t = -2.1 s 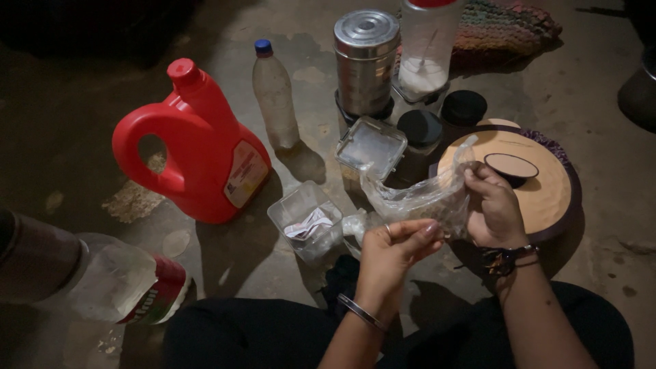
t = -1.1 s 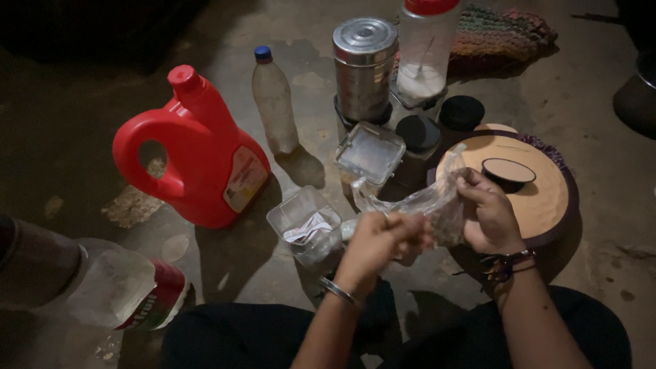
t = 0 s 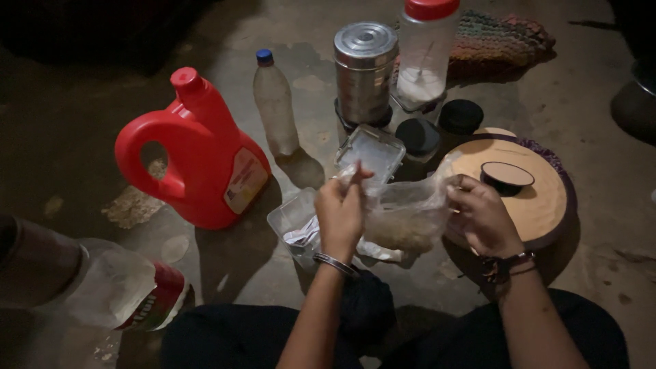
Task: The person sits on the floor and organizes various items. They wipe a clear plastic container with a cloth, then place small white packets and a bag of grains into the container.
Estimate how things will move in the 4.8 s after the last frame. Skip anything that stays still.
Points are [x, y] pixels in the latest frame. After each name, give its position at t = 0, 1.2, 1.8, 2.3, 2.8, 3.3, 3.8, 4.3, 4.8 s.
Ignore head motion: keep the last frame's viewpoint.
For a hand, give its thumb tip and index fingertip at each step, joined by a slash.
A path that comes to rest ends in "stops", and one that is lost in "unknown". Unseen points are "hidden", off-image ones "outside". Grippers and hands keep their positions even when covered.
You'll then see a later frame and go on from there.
clear plastic bag of grains: [404, 218] [417, 234] [421, 226] [412, 231] [402, 224] [389, 227] [385, 221] [379, 223] [372, 221]
left hand: [359, 175]/[370, 179] [373, 207]/[368, 195] [366, 227]/[373, 235] [360, 236]/[356, 231] [372, 252]/[371, 232] [349, 238]/[376, 214] [344, 236]/[367, 212] [337, 236]/[363, 209] [331, 233]/[363, 209]
right hand: [450, 187]/[444, 184] [438, 206]/[431, 201] [472, 185]/[462, 165] [439, 202]/[431, 176] [444, 202]/[435, 167] [447, 226]/[439, 185] [430, 266]/[415, 249] [430, 259]/[417, 241] [421, 252]/[415, 241]

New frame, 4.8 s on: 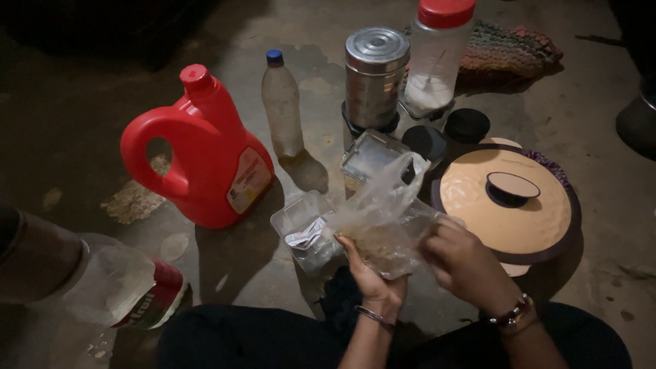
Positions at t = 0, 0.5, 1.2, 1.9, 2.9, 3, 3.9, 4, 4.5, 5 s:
clear plastic bag of grains: [379, 228] [380, 224] [380, 219] [399, 220] [407, 216] [408, 215] [397, 246] [394, 256] [406, 247] [408, 252]
left hand: [337, 238]/[370, 214] [330, 239]/[357, 217] [331, 225]/[363, 205] [339, 226]/[374, 205] [353, 224]/[381, 214] [354, 224]/[381, 215] [333, 230]/[363, 208] [334, 232]/[360, 210] [345, 226]/[375, 204] [351, 244]/[377, 237]
right hand: [429, 261]/[423, 250] [466, 213]/[454, 212] [451, 246]/[447, 234] [478, 207]/[460, 198] [478, 205]/[482, 192] [479, 206]/[482, 190] [453, 248]/[451, 223] [453, 251]/[452, 228] [462, 240]/[461, 220] [474, 201]/[464, 200]

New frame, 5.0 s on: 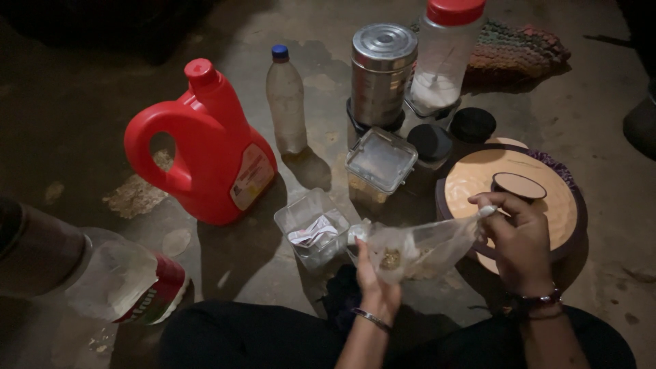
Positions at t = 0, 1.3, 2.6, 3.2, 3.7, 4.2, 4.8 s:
clear plastic bag of grains: [412, 251] [471, 254] [431, 252] [420, 234] [410, 250] [406, 252] [403, 248]
left hand: [354, 243]/[380, 236] [451, 271]/[434, 235] [412, 293]/[399, 267] [407, 223]/[404, 214] [380, 228]/[371, 225] [390, 248]/[368, 245] [400, 213]/[407, 227]
right hand: [481, 201]/[471, 200] [569, 186]/[501, 183] [472, 195]/[455, 203] [468, 216]/[462, 205] [458, 241]/[456, 224] [455, 251]/[442, 236] [429, 273]/[412, 261]

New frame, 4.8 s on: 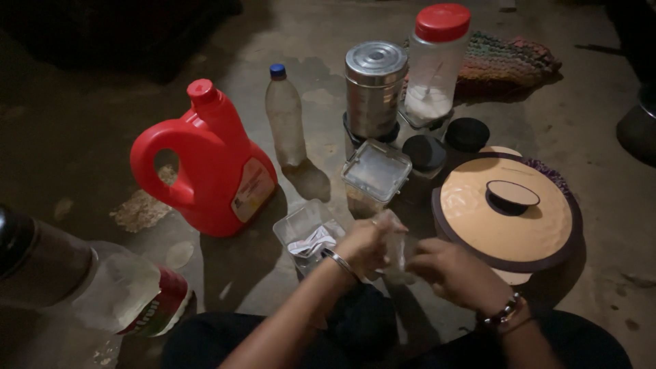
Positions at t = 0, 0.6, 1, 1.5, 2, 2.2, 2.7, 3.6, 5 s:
clear plastic bag of grains: [397, 256] [410, 292] [424, 262] [424, 263] [407, 273] [403, 266] [397, 258] [388, 244] [395, 264]
left hand: [393, 222]/[400, 235] [411, 259]/[419, 271] [418, 257]/[409, 236] [409, 248]/[410, 234] [399, 242]/[409, 250] [399, 229]/[409, 234] [402, 234]/[408, 232] [370, 222]/[367, 223] [398, 215]/[399, 220]
right hand: [422, 280]/[405, 268] [428, 254]/[421, 241] [425, 238]/[420, 229] [428, 232]/[422, 222] [421, 249]/[409, 216] [410, 253]/[409, 210] [425, 242]/[418, 231] [446, 230]/[441, 225] [397, 274]/[395, 272]

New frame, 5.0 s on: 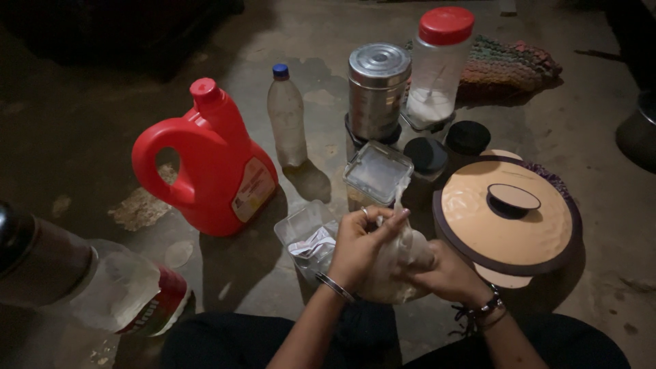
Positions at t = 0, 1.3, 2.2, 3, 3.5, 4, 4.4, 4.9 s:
clear plastic bag of grains: [398, 266] [411, 246] [421, 253] [407, 251] [394, 262] [394, 246] [405, 274] [398, 283]
left hand: [402, 217]/[403, 223] [370, 217]/[368, 219] [404, 238]/[412, 199] [379, 238]/[379, 232] [383, 225]/[382, 243] [392, 233]/[396, 238] [397, 243]/[403, 246] [399, 259]/[399, 260]
right hand: [400, 277]/[397, 274] [448, 220]/[427, 222] [454, 224]/[429, 229] [435, 228]/[433, 229] [411, 265]/[404, 250] [407, 262]/[401, 248] [408, 256]/[407, 239] [406, 252]/[402, 241]

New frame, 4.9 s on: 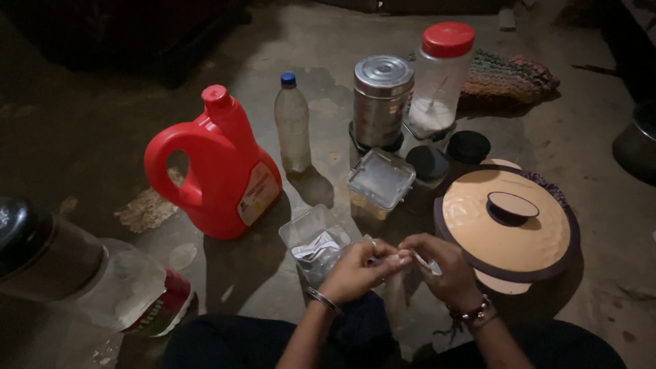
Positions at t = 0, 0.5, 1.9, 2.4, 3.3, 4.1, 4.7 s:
clear plastic bag of grains: [400, 285] [406, 270] [396, 264] [396, 271] [396, 268] [407, 262] [390, 247]
left hand: [401, 262]/[401, 264] [401, 267]/[399, 256] [395, 253]/[390, 256] [392, 244]/[399, 249] [383, 250]/[378, 250] [394, 237]/[388, 231] [379, 239]/[377, 247]
right hand: [408, 256]/[404, 244] [410, 256]/[407, 245] [399, 255]/[401, 244] [402, 255]/[402, 243] [417, 253]/[411, 243] [430, 231]/[411, 224] [394, 247]/[392, 253]

